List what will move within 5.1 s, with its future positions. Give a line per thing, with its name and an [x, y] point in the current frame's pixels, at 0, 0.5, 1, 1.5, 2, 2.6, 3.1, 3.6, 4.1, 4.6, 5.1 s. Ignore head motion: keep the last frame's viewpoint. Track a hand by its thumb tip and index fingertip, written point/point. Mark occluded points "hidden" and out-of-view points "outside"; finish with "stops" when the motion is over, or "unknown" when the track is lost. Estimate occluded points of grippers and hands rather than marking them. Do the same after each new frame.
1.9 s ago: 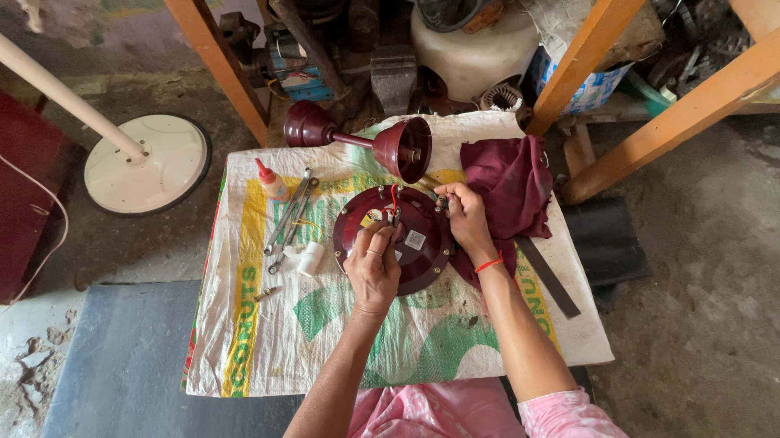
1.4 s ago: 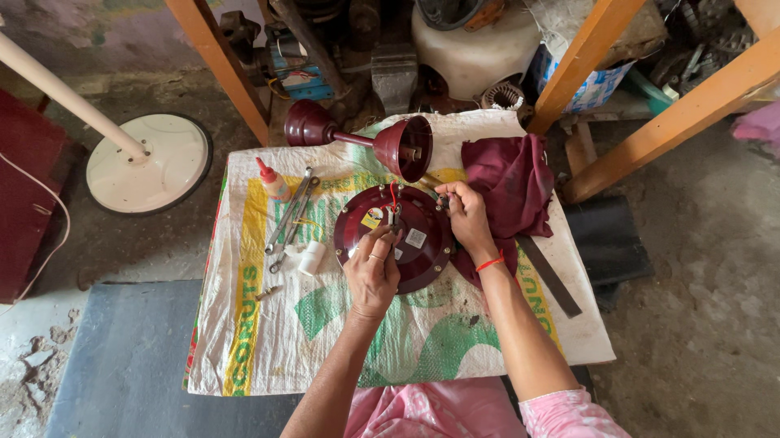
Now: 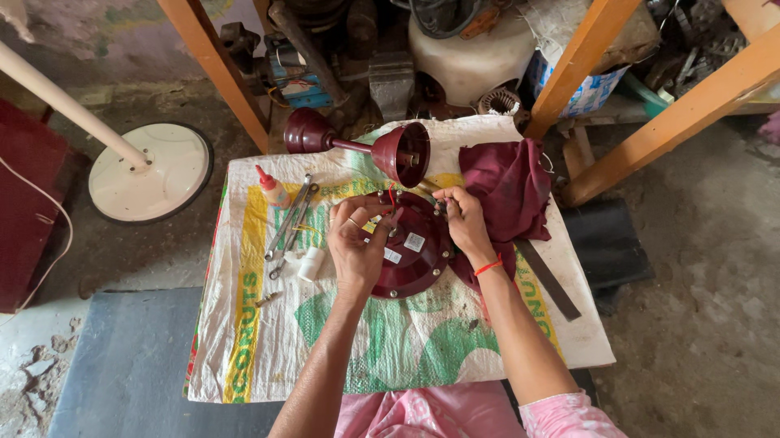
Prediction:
left hand: [394, 219]/[387, 208] [393, 214]/[387, 205] [393, 223]/[385, 220] [394, 229]/[387, 230] [389, 254]/[384, 255] [394, 246]/[387, 232] [392, 229]/[389, 228] [390, 247]/[386, 252] [388, 253]/[381, 257] [411, 230]/[383, 209] [392, 224]/[389, 222]

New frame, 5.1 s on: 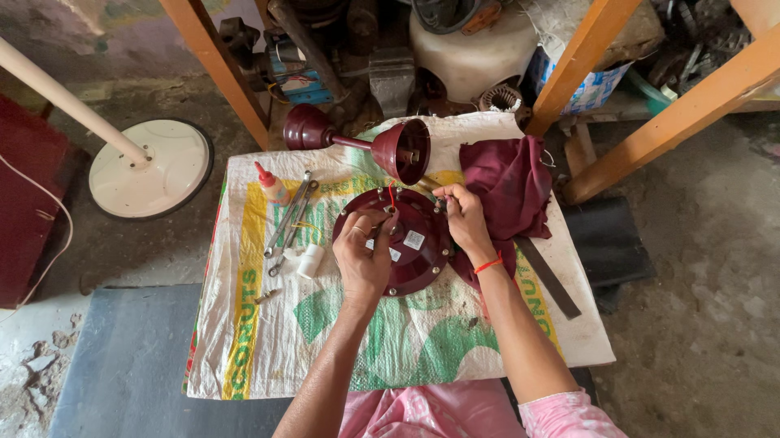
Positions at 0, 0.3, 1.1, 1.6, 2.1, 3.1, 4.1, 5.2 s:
red and black fan motor wires: [394, 201] [393, 201] [394, 202] [394, 202] [395, 205] [386, 223] [389, 238] [392, 242]
left hand: [391, 220]/[388, 218] [383, 232]/[382, 231] [388, 267]/[391, 256] [399, 242]/[382, 235] [395, 203]/[390, 204] [387, 221]/[388, 220] [393, 280]/[391, 245] [393, 239]/[401, 241]

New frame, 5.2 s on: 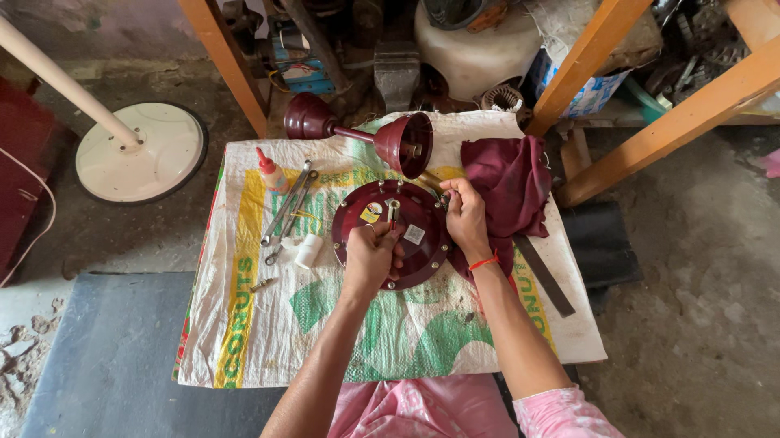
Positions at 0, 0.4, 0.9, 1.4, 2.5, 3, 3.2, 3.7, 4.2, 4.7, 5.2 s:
left hand: [394, 231]/[402, 233] [392, 236]/[394, 239] [395, 253]/[390, 236] [396, 254]/[395, 254] [361, 225]/[361, 213] [366, 224]/[366, 213] [366, 225]/[365, 216] stops
right hand: [455, 191]/[445, 182] [456, 192]/[446, 186] [446, 202]/[445, 196] [406, 249]/[409, 240] [399, 250]/[386, 240] [396, 242]/[386, 235] [389, 237]/[388, 234] [390, 234]/[394, 237] [387, 236]/[392, 237] [389, 245]/[399, 232] [396, 250]/[399, 237]

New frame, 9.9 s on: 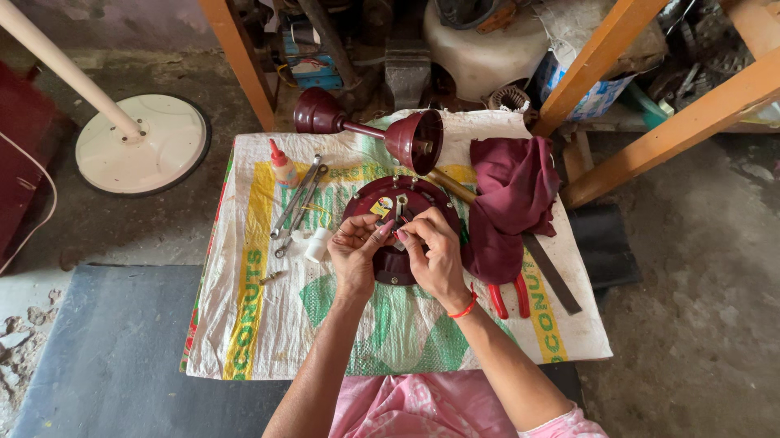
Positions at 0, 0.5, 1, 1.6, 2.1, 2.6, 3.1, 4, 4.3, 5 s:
right hand: [399, 230]/[404, 230] [398, 229]/[402, 231] [407, 230]/[410, 229] [399, 233]/[403, 231] [422, 251]/[416, 243] [406, 240]/[407, 233] [404, 240]/[402, 232] [404, 234]/[408, 230] [403, 236]/[407, 231] [405, 239]/[407, 237]

